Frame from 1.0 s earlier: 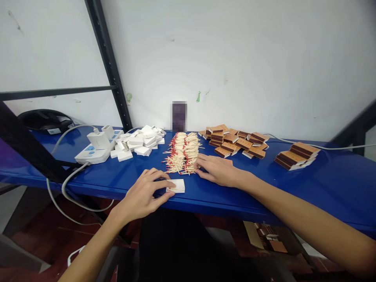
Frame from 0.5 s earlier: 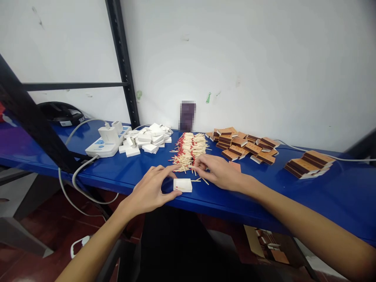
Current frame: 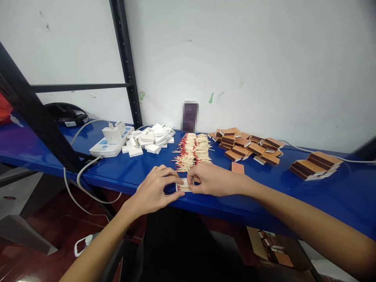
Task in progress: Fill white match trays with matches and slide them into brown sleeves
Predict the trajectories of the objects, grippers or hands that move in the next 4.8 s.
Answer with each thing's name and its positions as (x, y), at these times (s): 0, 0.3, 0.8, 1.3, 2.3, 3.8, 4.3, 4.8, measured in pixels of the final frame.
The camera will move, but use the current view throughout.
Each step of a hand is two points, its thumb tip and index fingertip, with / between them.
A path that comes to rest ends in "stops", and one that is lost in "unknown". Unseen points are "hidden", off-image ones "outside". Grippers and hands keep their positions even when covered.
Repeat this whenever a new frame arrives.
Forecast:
white match tray: (184, 185) (186, 186) (185, 190) (185, 192) (185, 191) (185, 191) (185, 193) (186, 188)
red-tipped matchstick: (198, 181) (198, 181) (198, 181) (198, 181) (198, 181) (198, 181) (196, 181) (185, 189)
red-tipped matchstick: (208, 181) (208, 181) (200, 177) (206, 179) (206, 179) (218, 176) hidden hidden
right hand: (190, 190)/(192, 191) (202, 174)/(204, 177) (206, 178)/(209, 183) (219, 174)/(212, 176) (209, 178)/(211, 182) (222, 176)/(220, 181) (198, 178)/(200, 183) (190, 186)/(192, 187)

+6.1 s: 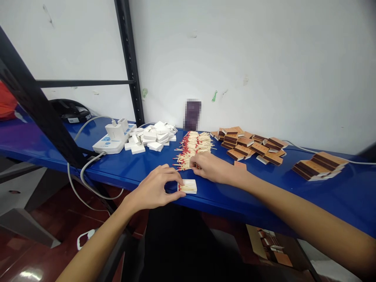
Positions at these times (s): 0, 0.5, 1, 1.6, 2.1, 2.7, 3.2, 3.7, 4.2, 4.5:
red-tipped matchstick: (188, 168) (190, 175) (186, 184) hidden hidden hidden hidden hidden hidden hidden
small bunch of red-tipped matches: hidden hidden hidden hidden hidden (182, 168) (179, 167) (186, 169) (185, 173) (189, 172)
left hand: (185, 194)/(184, 189) (185, 193)/(180, 185) (185, 193)/(182, 181) (183, 188)/(183, 177) (183, 195)/(181, 185) (171, 171)/(176, 172) (172, 173)/(171, 180) (170, 172)/(173, 175) (174, 176)/(177, 178) (176, 177)/(177, 179)
right hand: (194, 169)/(194, 172) (198, 178)/(200, 180) (194, 188)/(194, 188) (189, 192)/(185, 182) (186, 172)/(186, 172) (189, 167)/(190, 170) (185, 170)/(186, 173) (195, 172)/(197, 175) (194, 171)/(194, 174) (197, 173)/(198, 177)

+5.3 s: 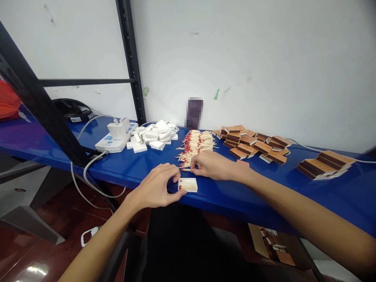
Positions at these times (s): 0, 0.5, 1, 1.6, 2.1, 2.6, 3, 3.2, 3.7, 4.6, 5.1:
white match tray: (188, 185) (188, 184) (186, 176) (187, 183) (188, 186) stops
small bunch of red-tipped matches: (187, 169) (190, 172) (186, 177) hidden hidden hidden hidden hidden hidden hidden hidden
small bunch of red-tipped matches: hidden hidden hidden hidden (183, 167) (187, 172) (188, 182) (186, 183) hidden hidden hidden
left hand: (184, 191)/(174, 184) (184, 190)/(174, 184) (183, 181)/(175, 177) (184, 189)/(184, 181) (184, 194)/(185, 186) (184, 191)/(177, 182) (184, 190)/(176, 180) (184, 190)/(177, 181) (184, 189)/(178, 180) (184, 192)/(180, 184) (183, 192)/(180, 184)
right hand: (194, 170)/(194, 172) (196, 175)/(196, 176) (195, 180)/(196, 181) (194, 168)/(193, 169) (188, 166)/(189, 169) (194, 174)/(195, 175) (199, 183)/(201, 184) (195, 184)/(197, 186) (193, 168)/(193, 172) (190, 164)/(195, 166) (196, 164)/(197, 168)

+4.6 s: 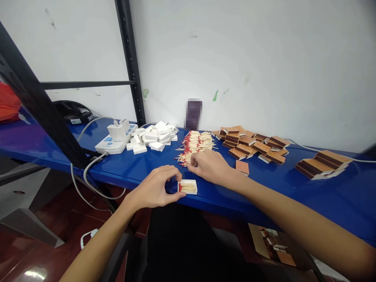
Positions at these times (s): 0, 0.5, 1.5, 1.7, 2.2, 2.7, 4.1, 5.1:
small bunch of red-tipped matches: (188, 164) (190, 166) (189, 172) (189, 174) (188, 172) (185, 182) hidden hidden
small bunch of red-tipped matches: hidden hidden hidden hidden hidden hidden (188, 168) (186, 182)
right hand: (189, 165)/(195, 167) (196, 165)/(196, 169) (194, 173)/(193, 175) (194, 173)/(193, 176) (195, 174)/(195, 176) (190, 184)/(192, 185) (194, 170)/(194, 171) (192, 184)/(195, 188)

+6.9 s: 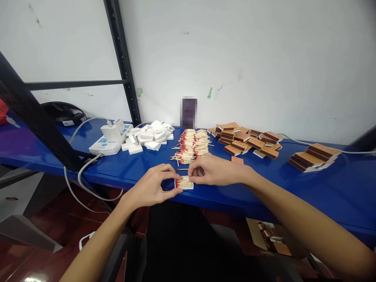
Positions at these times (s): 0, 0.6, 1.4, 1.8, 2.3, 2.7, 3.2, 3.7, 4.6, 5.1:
red-tipped matchstick: hidden hidden hidden hidden hidden hidden (198, 167) (200, 170) (206, 174) (206, 177)
left hand: (182, 190)/(184, 182) (182, 189)/(183, 182) (183, 191)/(182, 177) (183, 192)/(182, 178) (184, 192)/(184, 178) (184, 192)/(186, 176) stops
right hand: (191, 180)/(192, 184) (187, 177)/(192, 182) (206, 167)/(202, 162) (193, 166)/(196, 160) (205, 168)/(208, 167) (198, 168)/(199, 167) (200, 169)/(199, 167) (200, 171)/(201, 172) (210, 173)/(203, 176) (206, 176)/(209, 178)

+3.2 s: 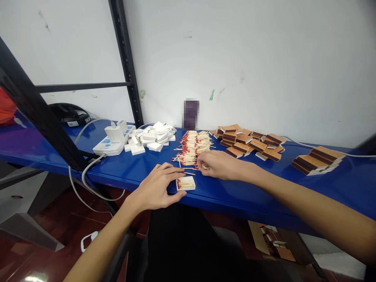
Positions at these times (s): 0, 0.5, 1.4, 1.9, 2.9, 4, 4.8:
red-tipped matchstick: (200, 168) (202, 171) (208, 175) (208, 178) hidden hidden hidden
left hand: (186, 193)/(189, 177) (186, 193)/(188, 175) (186, 193)/(188, 177) (186, 194)/(188, 177) (183, 193)/(180, 183) (184, 194)/(181, 183) (188, 193)/(183, 182)
right hand: (202, 170)/(201, 169) (202, 172)/(203, 174) (212, 174)/(205, 178) (208, 178)/(211, 180) (192, 173)/(189, 171) (198, 178)/(195, 176) (213, 175)/(213, 173)

